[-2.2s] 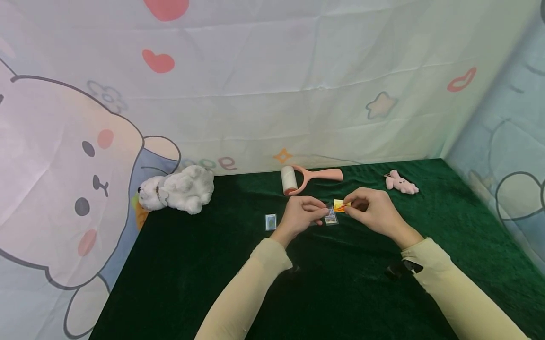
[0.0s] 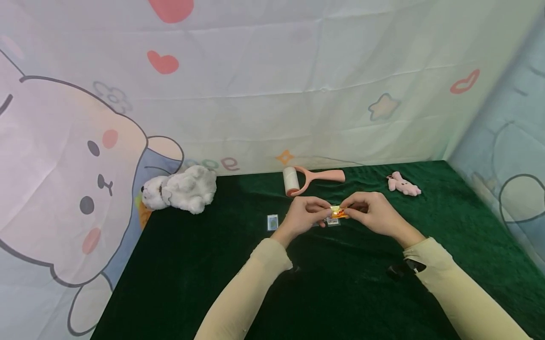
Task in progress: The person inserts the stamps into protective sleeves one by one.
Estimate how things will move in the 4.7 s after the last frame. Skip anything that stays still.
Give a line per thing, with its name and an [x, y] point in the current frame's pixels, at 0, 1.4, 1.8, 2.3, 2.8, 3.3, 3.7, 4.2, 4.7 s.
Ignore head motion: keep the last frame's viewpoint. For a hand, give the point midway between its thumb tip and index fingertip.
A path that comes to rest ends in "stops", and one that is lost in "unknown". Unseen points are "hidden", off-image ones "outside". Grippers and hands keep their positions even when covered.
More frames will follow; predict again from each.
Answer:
yellow-orange stamp: [338, 212] [338, 213] [337, 214] [337, 216] [341, 216] [339, 214] [340, 214] [344, 215] [350, 213]
clear plastic stamp sleeve: [331, 212] [331, 214] [334, 215] [335, 216] [340, 216] [338, 215] [340, 215] [343, 215] [350, 213]
left hand: [326, 208] [330, 212] [334, 212] [336, 213] [335, 210] [334, 208] [334, 207] [335, 209] [341, 210]
right hand: [337, 207] [338, 209] [339, 207] [338, 207] [340, 206] [345, 204] [351, 204] [353, 205] [356, 205]

